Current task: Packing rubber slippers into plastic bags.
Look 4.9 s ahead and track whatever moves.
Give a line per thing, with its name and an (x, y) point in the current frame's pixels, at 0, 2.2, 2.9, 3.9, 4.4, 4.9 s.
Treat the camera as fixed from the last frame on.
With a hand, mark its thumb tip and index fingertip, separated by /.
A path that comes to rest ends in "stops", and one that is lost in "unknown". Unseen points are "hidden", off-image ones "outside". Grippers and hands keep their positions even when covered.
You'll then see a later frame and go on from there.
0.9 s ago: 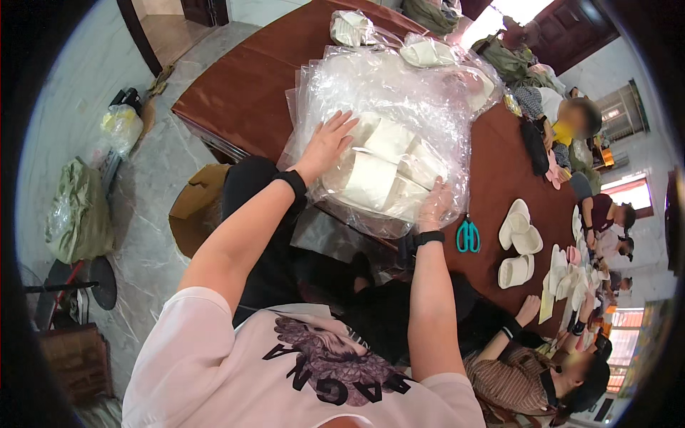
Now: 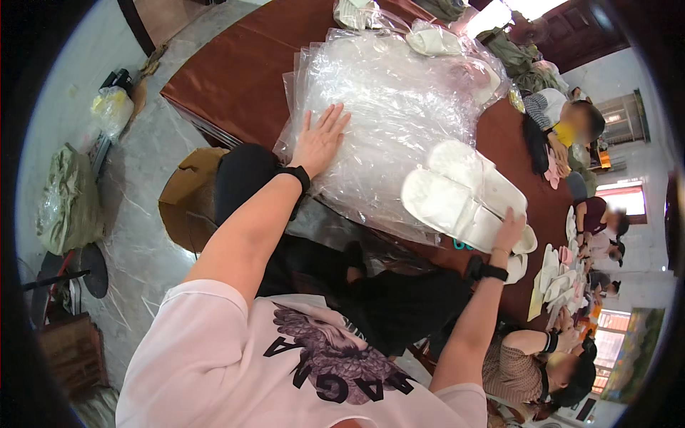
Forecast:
white rubber slipper: (479, 180) (393, 148) (400, 153) stops
white rubber slipper: (452, 212) (366, 188) (376, 193) stops
teal-handled scissors: (462, 243) (462, 243) (466, 229) (460, 225) stops
left hand: (339, 134)/(348, 113) (330, 131)/(336, 110) (402, 218)/(403, 189) (410, 197)/(413, 200) (410, 194)/(413, 199) (349, 115)/(368, 108)
right hand: (510, 208)/(516, 210) (406, 176)/(409, 168) (467, 226)/(476, 217) (433, 221)/(449, 201) (432, 216)/(448, 199) (449, 217)/(468, 210)

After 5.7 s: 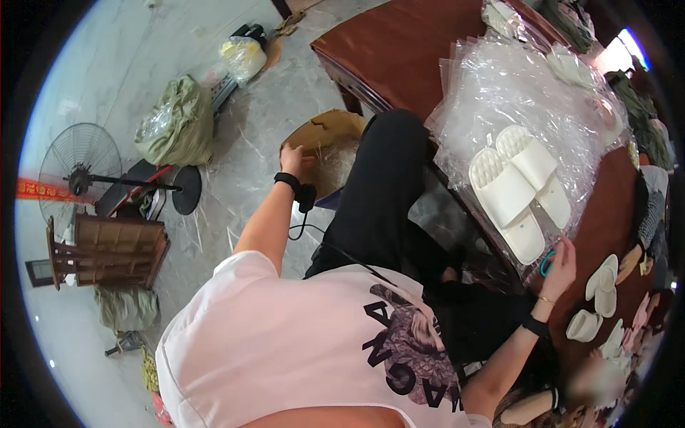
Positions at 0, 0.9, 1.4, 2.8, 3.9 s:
white rubber slipper: (534, 171) (529, 168) (527, 168) (599, 283) (599, 283)
white rubber slipper: (505, 203) (541, 248) (551, 230) (595, 287) (595, 287)
left hand: (304, 140)/(302, 138) (511, 161)/(514, 147) (505, 136)/(509, 122) (504, 144)/(517, 125) (496, 148)/(505, 123)
right hand: (561, 246)/(563, 238) (549, 255)/(556, 260) (550, 234)/(560, 231) (549, 232)/(558, 207) (618, 147)/(617, 146)

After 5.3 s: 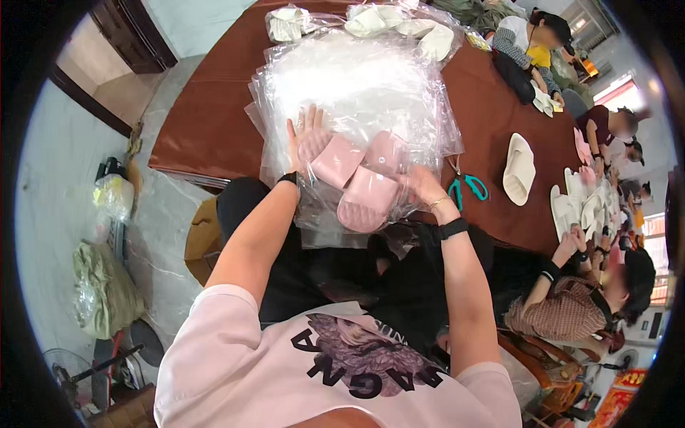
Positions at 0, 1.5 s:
pink slippers in clear plastic bag: (359, 173) (368, 155)
left hand: (331, 134)/(324, 112) (305, 121)/(310, 112)
right hand: (404, 177)/(403, 176) (414, 166)/(414, 157)

